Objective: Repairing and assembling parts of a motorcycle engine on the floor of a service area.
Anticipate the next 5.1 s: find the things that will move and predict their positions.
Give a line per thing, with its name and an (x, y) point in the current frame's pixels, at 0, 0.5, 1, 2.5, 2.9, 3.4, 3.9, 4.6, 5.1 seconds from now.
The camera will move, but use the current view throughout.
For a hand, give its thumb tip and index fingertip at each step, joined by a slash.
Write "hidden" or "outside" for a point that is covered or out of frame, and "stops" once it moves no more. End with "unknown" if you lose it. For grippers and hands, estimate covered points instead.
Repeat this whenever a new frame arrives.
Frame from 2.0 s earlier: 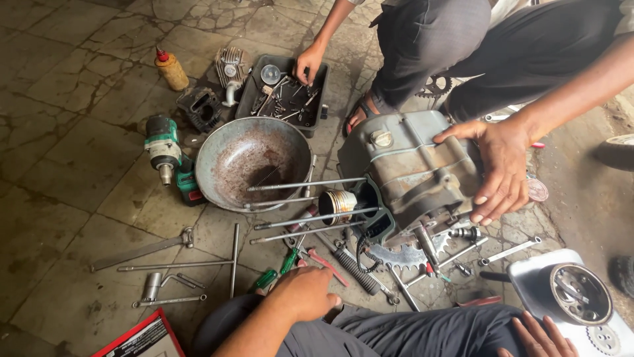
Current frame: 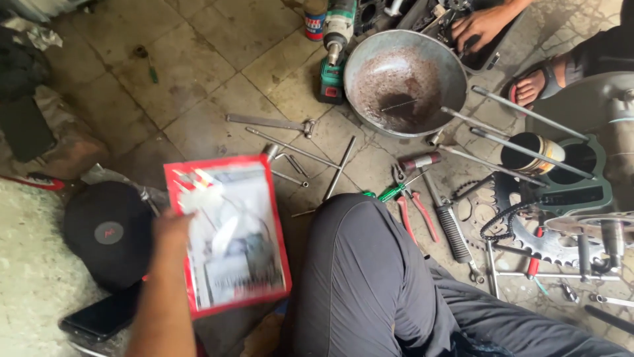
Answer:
red-bordered gasket packet: (228, 234) (207, 199) stops
blue patterned rag: hidden hidden (405, 261) (405, 261) (405, 261) (405, 273) (397, 257) (230, 223) (295, 269)
red-handled pliers: (414, 213) (414, 213) (414, 213) (357, 173) (356, 166) stops
long green-handled screwdriver: (367, 195) (367, 195) (352, 186) (345, 151) stops
long T-handle wrench: (302, 154) (302, 154) (293, 159) (288, 157) stops
steel ring spanner: (287, 178) (287, 178) (275, 186) (292, 201) stops
socket with bent handle: (271, 152) (271, 152) (269, 169) (287, 183) stops
left hand: (195, 213)/(189, 212) (279, 201)/(265, 173) (340, 205)/(339, 184) (335, 187)/(333, 174) (395, 229)/(395, 214) (394, 278)/(403, 282) (403, 245)/(407, 246) (184, 163)/(193, 160) (232, 181)/(237, 175)

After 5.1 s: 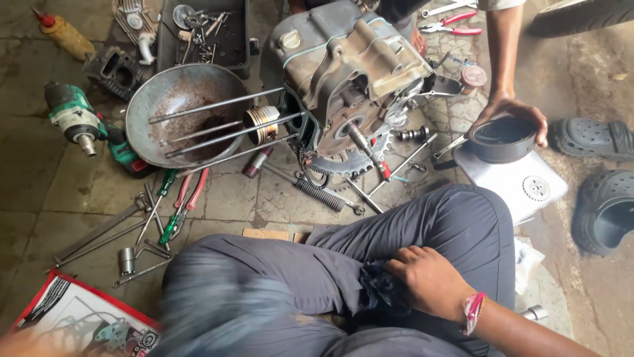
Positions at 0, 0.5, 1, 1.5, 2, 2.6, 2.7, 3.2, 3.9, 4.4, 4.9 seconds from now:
stator cover with copper coils: (441, 86) (441, 86) (441, 86) (441, 86) (423, 57) (544, 31) (602, 64) outside (577, 285) (570, 277) (570, 277)
blue patterned rag: (218, 307) (289, 270) hidden hidden hidden hidden hidden hidden hidden hidden hidden
crumpled dark blue rag: (381, 288) (371, 277) (400, 276) (402, 265) (394, 265) (386, 264) (389, 271) (388, 275) (391, 277) (393, 277) (402, 275)
left hand: (80, 295)/(85, 285) (288, 289)/(276, 272) (372, 292)/(374, 276) (387, 267)/(377, 259) (366, 259)/(358, 266) (375, 265)/(362, 257) (373, 265)/(366, 254) (384, 272)/(371, 263) (383, 274)/(374, 263) (383, 273)/(370, 264) (378, 277)/(375, 260)
right hand: (414, 295)/(391, 268) (388, 308)/(376, 270) (422, 289)/(404, 238) (428, 81)/(426, 95) (416, 90)/(420, 87) (497, 91)/(501, 90) (539, 121)/(538, 117) (631, 310)/(632, 310) (538, 307)/(535, 306) (539, 309)/(530, 313) (543, 247)/(537, 237)

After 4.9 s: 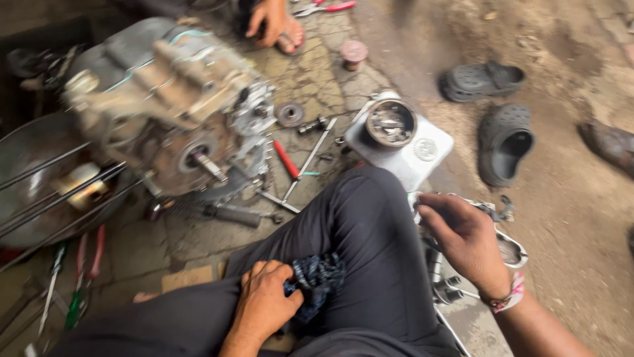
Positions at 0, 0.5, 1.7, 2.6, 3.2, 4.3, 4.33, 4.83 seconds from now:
round metal bowl: (54, 178) (54, 178) (54, 178) (54, 178) (54, 178) (69, 204) (70, 204) (59, 183)
crumpled dark blue rag: (317, 283) (322, 281) (300, 272) stops
left hand: (298, 292)/(292, 275) (288, 290)/(280, 267) (185, 295)/(169, 264) outside/(15, 175) outside/(29, 179) (65, 240)/(79, 242) (67, 241)/(78, 244) (60, 238)/(57, 234)
right hand: (424, 212)/(420, 202) outside (327, 186)/(328, 178) (352, 182)/(354, 177) (356, 181)/(360, 174) (353, 170)/(358, 166) stops

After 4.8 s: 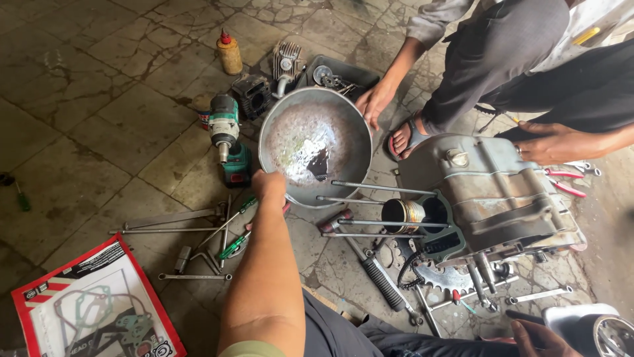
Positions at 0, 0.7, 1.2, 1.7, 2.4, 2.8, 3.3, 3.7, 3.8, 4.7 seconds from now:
round metal bowl: (315, 147) (316, 85) (157, 42) (93, 151) (144, 167) stops
left hand: (276, 177)/(273, 171) (288, 129)/(279, 131) (122, 76)/(127, 72) (100, 195)/(95, 193) (154, 226)/(152, 232) (247, 272)/(269, 269) (312, 298)/(289, 263) (309, 290)/(286, 255) (309, 290)/(286, 255) (316, 284)/(294, 257)
right hand: (518, 323)/(524, 322) (516, 319)/(520, 319) (509, 317)/(511, 318) (515, 311)/(515, 313) (512, 321)/(520, 319) (514, 322)/(521, 317) (545, 324)/(574, 317) (630, 348)/(610, 330) (628, 347)/(609, 332) outside/(626, 341)

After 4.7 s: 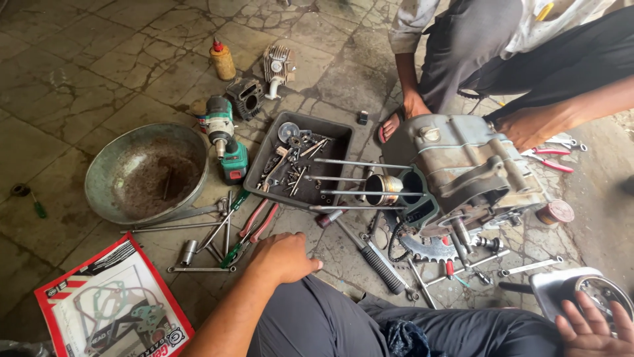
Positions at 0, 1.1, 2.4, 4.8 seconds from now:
left hand: (319, 265)/(298, 243) (316, 250)/(298, 228) (301, 307)/(269, 275) unknown
right hand: (631, 331)/(619, 304) (627, 318)/(599, 295) (549, 343)/(577, 321) unknown

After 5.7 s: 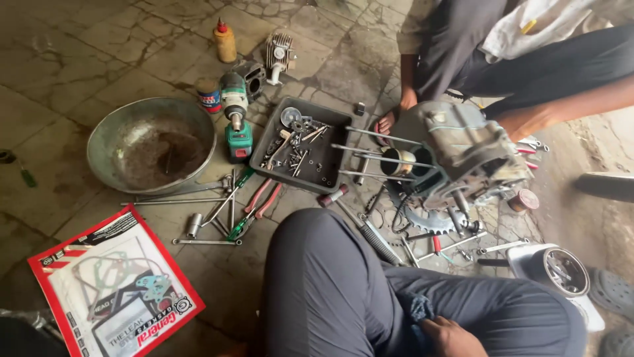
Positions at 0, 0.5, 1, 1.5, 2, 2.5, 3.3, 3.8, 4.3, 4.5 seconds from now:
crumpled dark blue rag: (421, 317) (433, 318) (408, 305) (414, 329) outside outside (379, 330) (382, 318) (365, 312) (406, 321)
right hand: (432, 352)/(423, 322) (444, 354)/(443, 315) (404, 343)/(406, 301) outside/(422, 341) outside outside (407, 303)/(397, 329) (366, 259)/(384, 257) (396, 274)/(395, 268) (390, 341)/(391, 315)

